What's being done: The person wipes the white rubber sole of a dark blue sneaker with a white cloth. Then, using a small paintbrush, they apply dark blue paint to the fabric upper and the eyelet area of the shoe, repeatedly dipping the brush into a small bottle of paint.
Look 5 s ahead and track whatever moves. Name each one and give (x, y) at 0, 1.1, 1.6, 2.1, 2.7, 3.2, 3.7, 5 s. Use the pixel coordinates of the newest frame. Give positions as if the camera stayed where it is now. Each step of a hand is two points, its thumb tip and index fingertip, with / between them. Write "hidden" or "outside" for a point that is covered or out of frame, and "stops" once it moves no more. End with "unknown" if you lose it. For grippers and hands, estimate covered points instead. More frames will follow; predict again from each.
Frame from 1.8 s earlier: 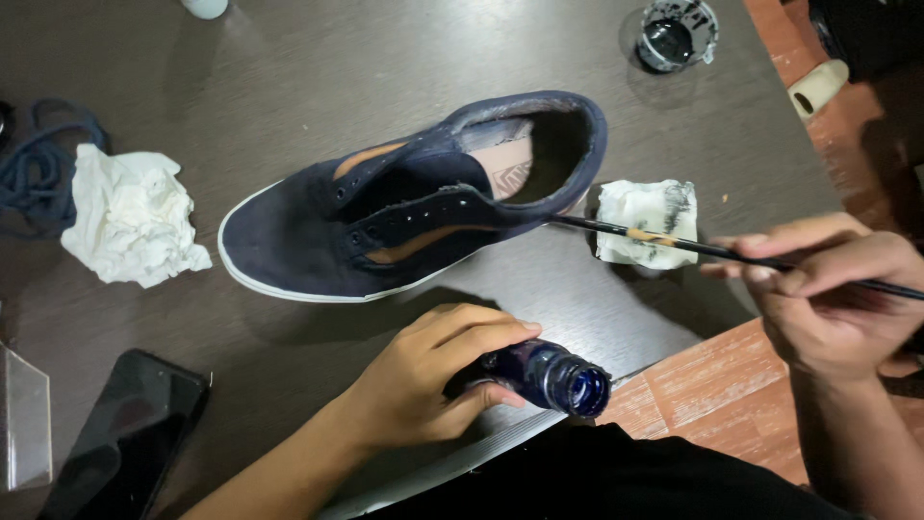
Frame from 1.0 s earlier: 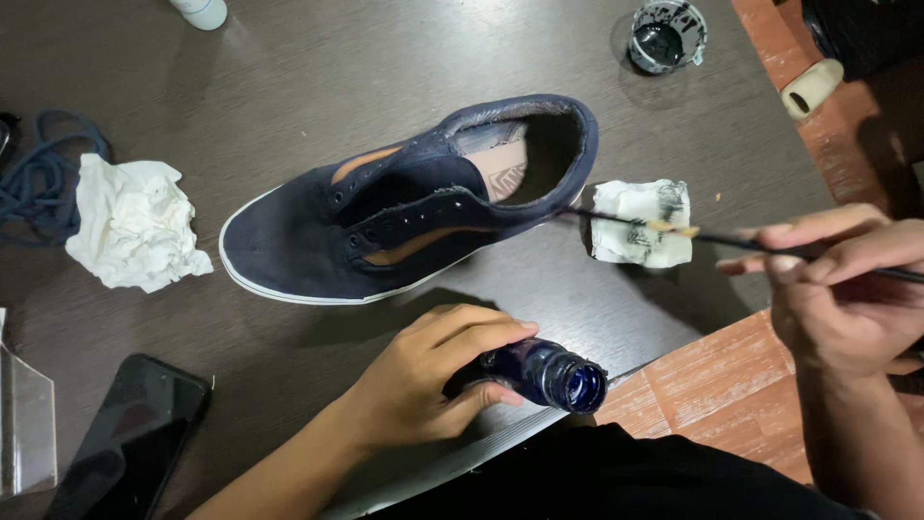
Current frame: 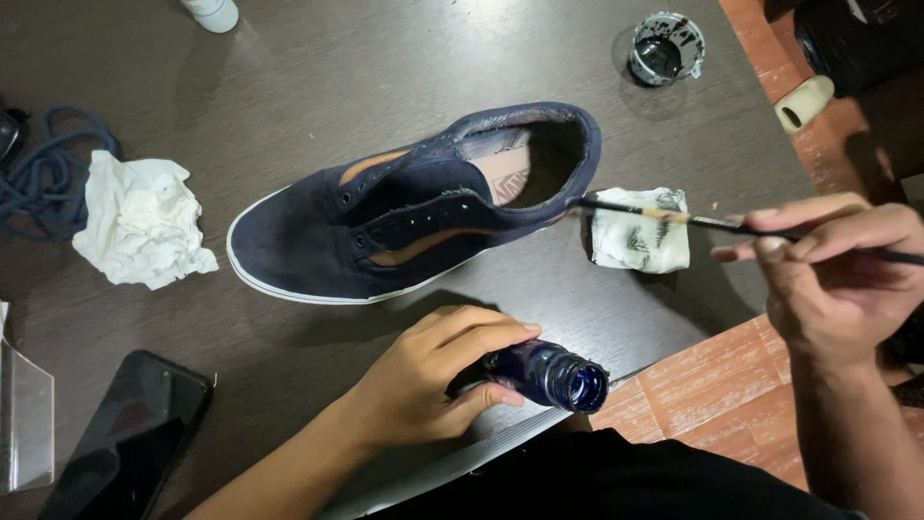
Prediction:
thin black paintbrush: (756, 231) (774, 203) (791, 184) (769, 214) (782, 194) (800, 164) (814, 143) (786, 113)
right hand: (767, 248)/(803, 250) (799, 214)/(845, 213) (795, 195)/(842, 197) (785, 229)/(838, 227) (791, 207)/(821, 209) (809, 173)/(839, 181) (816, 150)/(868, 148) (796, 105)/(846, 89)

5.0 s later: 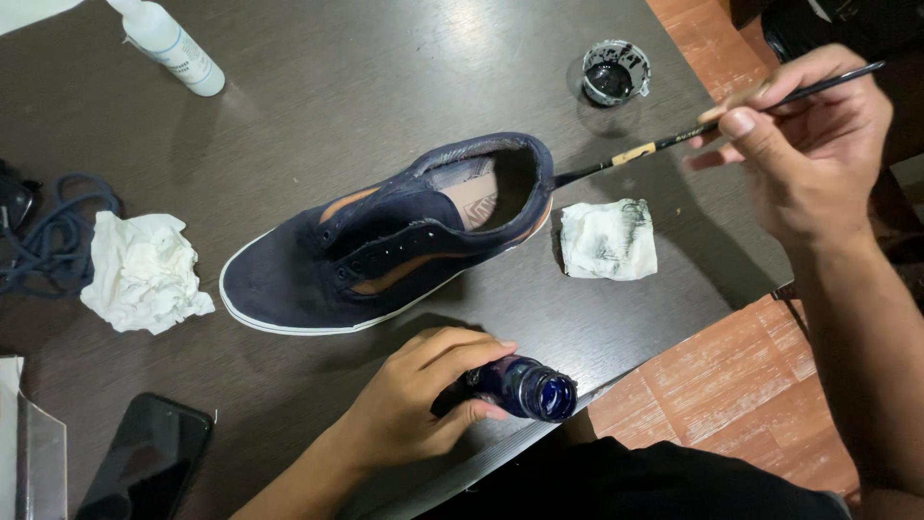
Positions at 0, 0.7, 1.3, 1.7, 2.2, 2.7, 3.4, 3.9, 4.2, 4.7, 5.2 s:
thin black paintbrush: (718, 124) (735, 107) (716, 210) (681, 223) (715, 207) (730, 192) (728, 183) (735, 178) (734, 150) (734, 210) (675, 241)
right hand: (725, 117)/(765, 100) (743, 100)/(792, 81) (729, 209)/(764, 197) (692, 219)/(720, 222) (727, 200)/(765, 199) (757, 185)/(794, 185) (739, 179)/(771, 179) (760, 169)/(798, 161) (753, 139)/(791, 132) (766, 205)/(805, 207) (692, 236)/(729, 238)

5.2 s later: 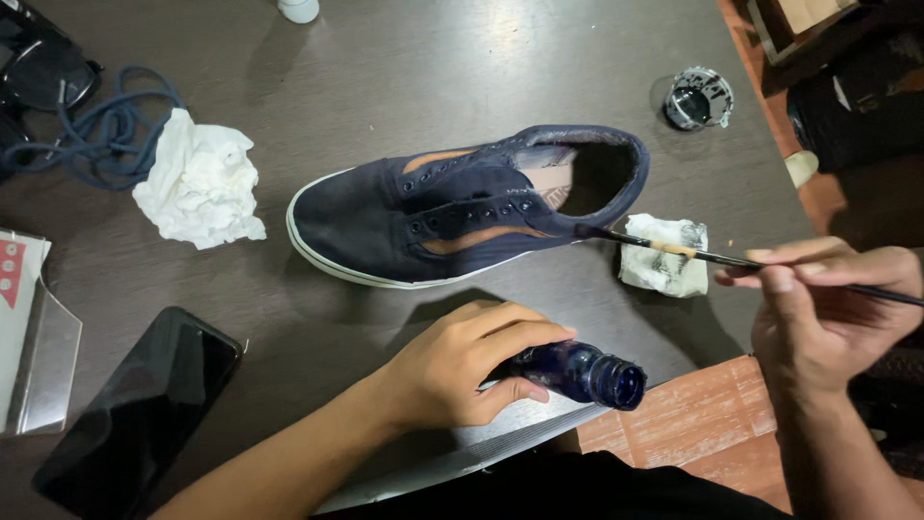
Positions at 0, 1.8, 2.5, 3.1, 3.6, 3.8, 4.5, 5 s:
thin black paintbrush: (751, 264) hidden (696, 473) (683, 453) (785, 311) (798, 302) (806, 272) (835, 282)
small bottle of dark blue paint: (580, 371) (552, 356) (570, 355) (576, 354) (571, 335) (566, 331) (553, 338) (553, 332)
left hand: (548, 394)/(568, 336) (518, 354)/(556, 316) (526, 352)/(565, 313) (529, 347)/(570, 316) (535, 345)/(560, 297) (529, 342)/(554, 293) (517, 349)/(557, 296) (513, 358)/(553, 299)

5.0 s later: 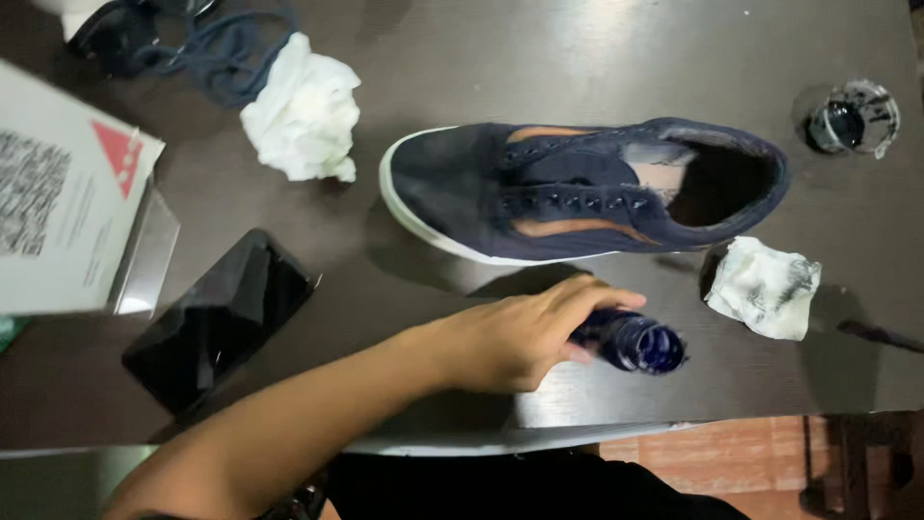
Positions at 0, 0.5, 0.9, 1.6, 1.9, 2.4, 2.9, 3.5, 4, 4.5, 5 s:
dark blue sneaker: (580, 191) (580, 191) (580, 191) (594, 209) (583, 224) (634, 257) (586, 236) (604, 237) (605, 219) (612, 225) (598, 220)
thin black paintbrush: outside outside outside outside outside (919, 339) (920, 343) (892, 328) (856, 308) (809, 295) (836, 300)
left hand: (577, 355)/(636, 305) (599, 429)/(621, 271) (591, 353)/(585, 256) (648, 218)/(666, 21) (649, 216)/(612, 36) (722, 222)/(702, 8) (671, 281)/(751, 174) (817, 227)/(705, 118) (827, 134)/(689, 58) (874, 110)/(699, 69) (790, 156)/(680, 42)

